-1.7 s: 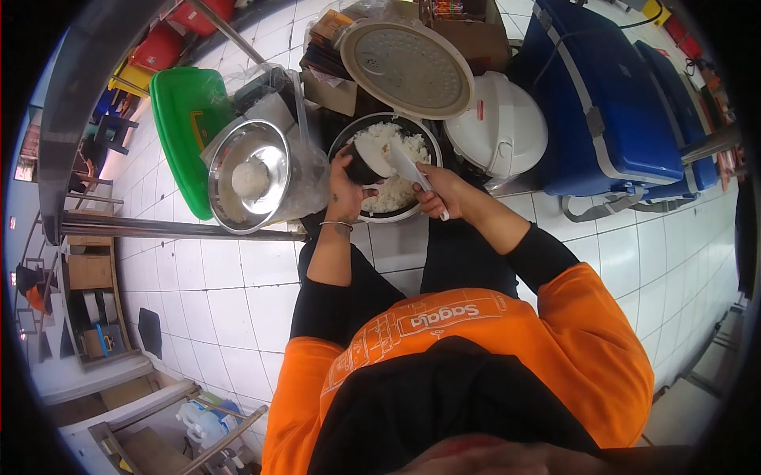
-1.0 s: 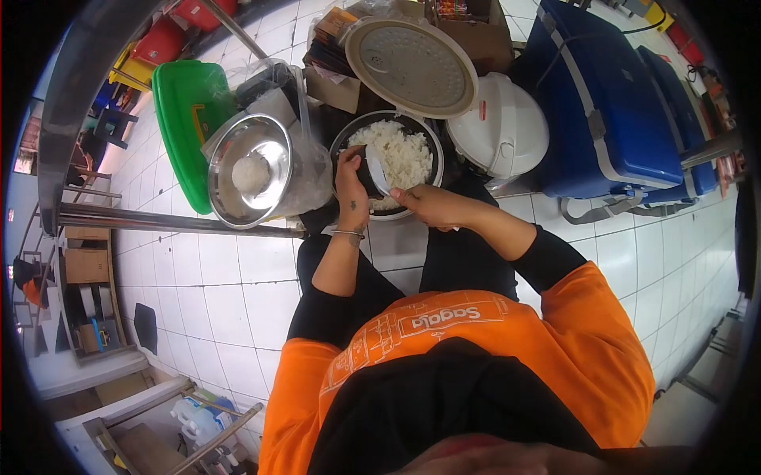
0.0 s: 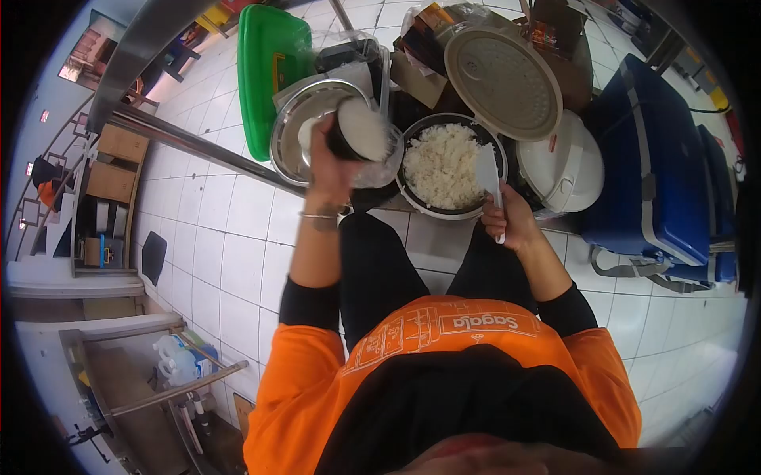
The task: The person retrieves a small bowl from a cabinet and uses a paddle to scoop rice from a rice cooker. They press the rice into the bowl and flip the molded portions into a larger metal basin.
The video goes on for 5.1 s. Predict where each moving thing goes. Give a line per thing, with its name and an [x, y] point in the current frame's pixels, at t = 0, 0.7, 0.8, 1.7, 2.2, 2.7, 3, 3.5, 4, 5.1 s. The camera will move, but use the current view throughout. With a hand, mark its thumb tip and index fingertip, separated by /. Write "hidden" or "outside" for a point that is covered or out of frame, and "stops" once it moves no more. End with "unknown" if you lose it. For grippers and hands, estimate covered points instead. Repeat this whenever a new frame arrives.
small black bowl: [352, 132] [319, 141] [350, 169] [409, 193] [436, 171] [450, 174] [439, 161] [429, 150] [440, 168] [317, 111]
white rice paddle: [490, 180] [496, 161] [497, 152] [484, 152] [487, 173] [474, 178] [461, 175] [480, 151] [458, 176] [484, 171]
molded white rice portion: [364, 129] [349, 138] stops
left hand: [325, 116]/[350, 104] [297, 140]/[307, 126] [308, 164]/[332, 151] [405, 179]/[399, 172] [438, 151]/[417, 151] [453, 153]/[434, 158] [435, 143]/[420, 144] [409, 133]/[426, 135] [432, 144]/[439, 151] [299, 90]/[325, 83]
right hand: [500, 179]/[493, 198] [507, 174]/[502, 182] [509, 171]/[506, 175] [502, 166]/[501, 159] [498, 175]/[505, 178] [478, 183]/[482, 188] [466, 175]/[471, 179] [498, 163]/[491, 179] [462, 189]/[471, 221] [494, 173]/[486, 191]

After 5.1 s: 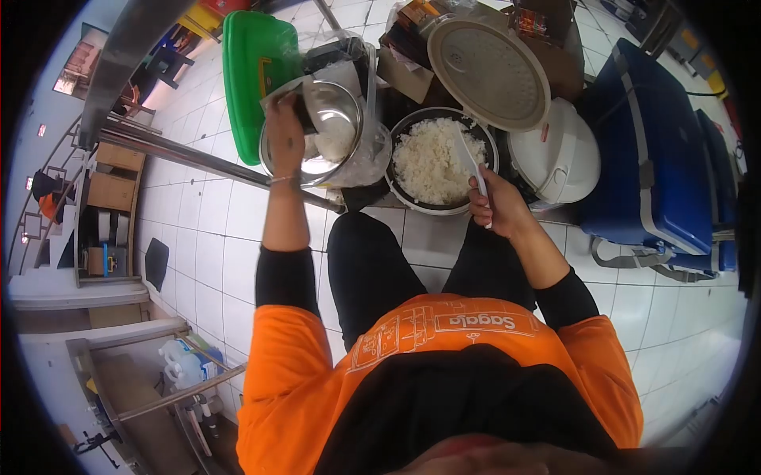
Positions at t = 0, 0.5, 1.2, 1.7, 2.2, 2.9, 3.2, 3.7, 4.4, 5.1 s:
small black bowl: [298, 114] [287, 122] [401, 217] [401, 221] [402, 221] [411, 144] [415, 157] [425, 172] [402, 150] [410, 156]
white rice paddle: [471, 164] [484, 154] [440, 160] [413, 169] [424, 152] [477, 176] [463, 187] [444, 180] [481, 150] [449, 143]
left hand: [280, 94]/[305, 85] [260, 112]/[276, 100] [373, 202]/[403, 197] [375, 208]/[405, 203] [375, 206]/[403, 204] [419, 135]/[399, 132] [423, 148]/[403, 145] [421, 152]/[402, 154] [380, 131]/[397, 130] [388, 137]/[413, 134]
right hand: [482, 166]/[475, 185] [498, 170]/[492, 179] [459, 178]/[458, 174] [443, 164]/[445, 162] [443, 166]/[437, 158] [491, 166]/[503, 165] [469, 179]/[475, 178] [447, 174]/[452, 179] [498, 159]/[502, 159] [474, 151]/[476, 170]

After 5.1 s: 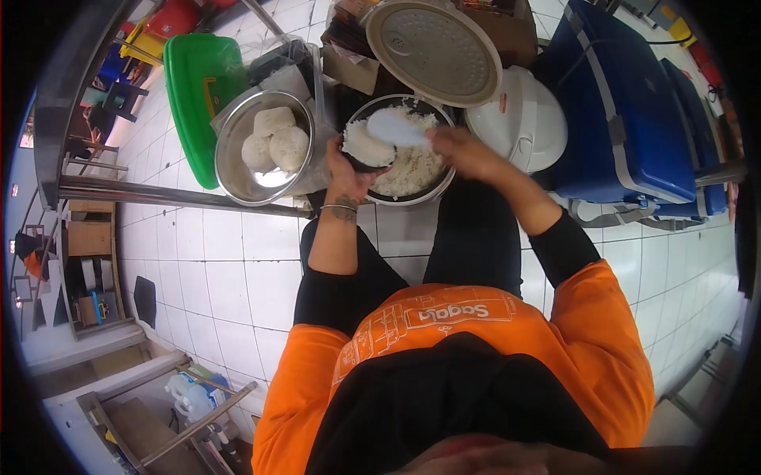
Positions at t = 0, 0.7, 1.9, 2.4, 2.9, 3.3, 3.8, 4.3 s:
small black bowl: [365, 151] [393, 155] [339, 141] [224, 163] [355, 236] [382, 229] [380, 228] [373, 228]
white rice paddle: [402, 131] [416, 150] [391, 128] [424, 127] [409, 110] [400, 133] [390, 161] [398, 123]
molded white rice portion: [369, 144] hidden [345, 134] [261, 174] stops
left hand: [338, 136]/[365, 128] [387, 134]/[370, 140] [302, 134]/[330, 117] [219, 151]/[209, 149] [323, 231]/[336, 216] [357, 215]/[362, 192] [353, 216]/[357, 193] [354, 215]/[353, 187]
right hand: [429, 135]/[435, 154] [426, 156]/[436, 154] [421, 131]/[428, 164] [449, 134]/[450, 157] [425, 110]/[427, 110] [394, 123]/[396, 121] [420, 166]/[425, 163] [412, 128]/[421, 127]

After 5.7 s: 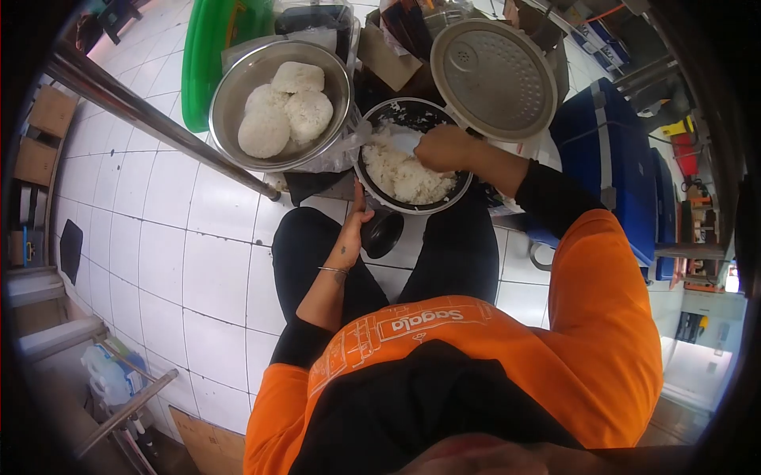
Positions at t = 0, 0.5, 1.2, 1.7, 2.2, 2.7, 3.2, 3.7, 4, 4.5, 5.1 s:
white rice paddle: [408, 142] [444, 135] [404, 147] [382, 132] [406, 153] [413, 128] [414, 149] [458, 114] [427, 112] [414, 130] [441, 106]
right hand: [429, 159]/[431, 157] [454, 132]/[465, 132] [439, 170]/[438, 167] [398, 132]/[394, 126] [430, 160]/[440, 160] [415, 129]/[423, 128] [447, 154]/[449, 149] [479, 113]/[480, 109] [439, 116]/[444, 111] [435, 142]/[439, 135] [463, 109]/[468, 110]

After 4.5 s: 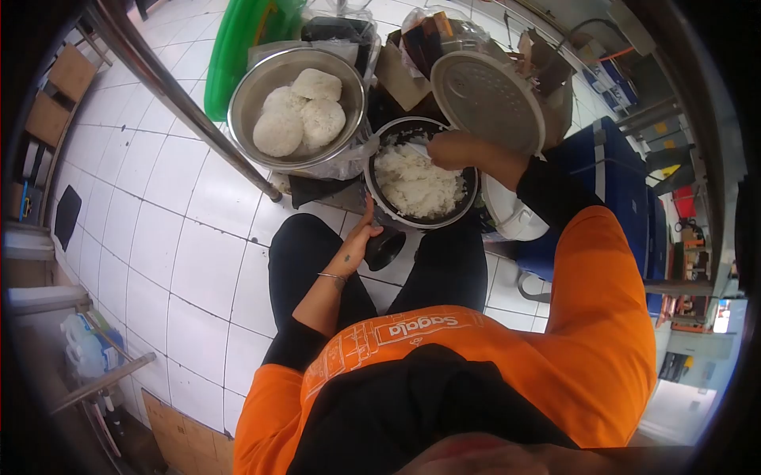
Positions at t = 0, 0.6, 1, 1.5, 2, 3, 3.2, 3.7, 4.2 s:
white rice paddle: [420, 150] [447, 130] [434, 144] [417, 166] [398, 191] [392, 178] [398, 181] [414, 191] hidden
round beige rice cooker lid: [487, 104] [504, 105] stops
right hand: [438, 163]/[442, 158] [468, 134]/[473, 136] [438, 137]/[447, 136] [434, 187]/[434, 185] [410, 178]/[412, 177] [409, 183]/[400, 180] [400, 177]/[398, 173] [444, 203]/[442, 198] [423, 167]/[422, 160]

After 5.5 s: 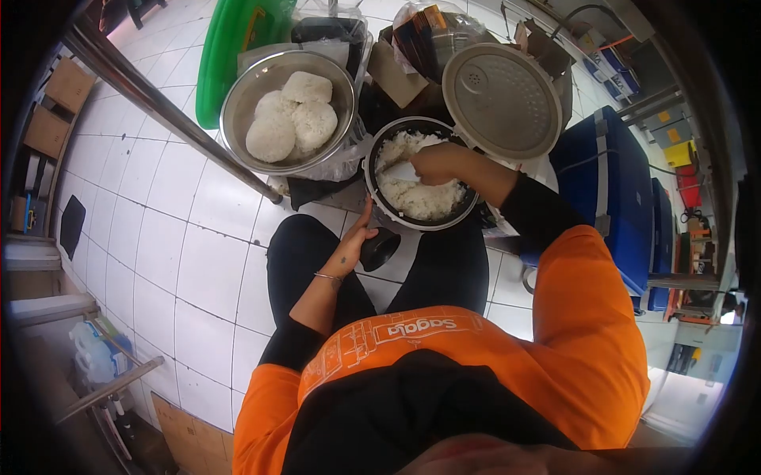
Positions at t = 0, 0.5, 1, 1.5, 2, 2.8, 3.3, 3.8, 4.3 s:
white rice paddle: [404, 171] [391, 150] [402, 187] [398, 170] [429, 172] [424, 175] [403, 184] [439, 172] [403, 172]
right hand: [424, 184]/[426, 174] [411, 143]/[408, 138] [421, 198]/[429, 189] [415, 186]/[417, 179] [448, 167]/[451, 166] [439, 181]/[445, 173] [408, 187]/[412, 180] [450, 171]/[463, 168] [404, 181]/[414, 183]

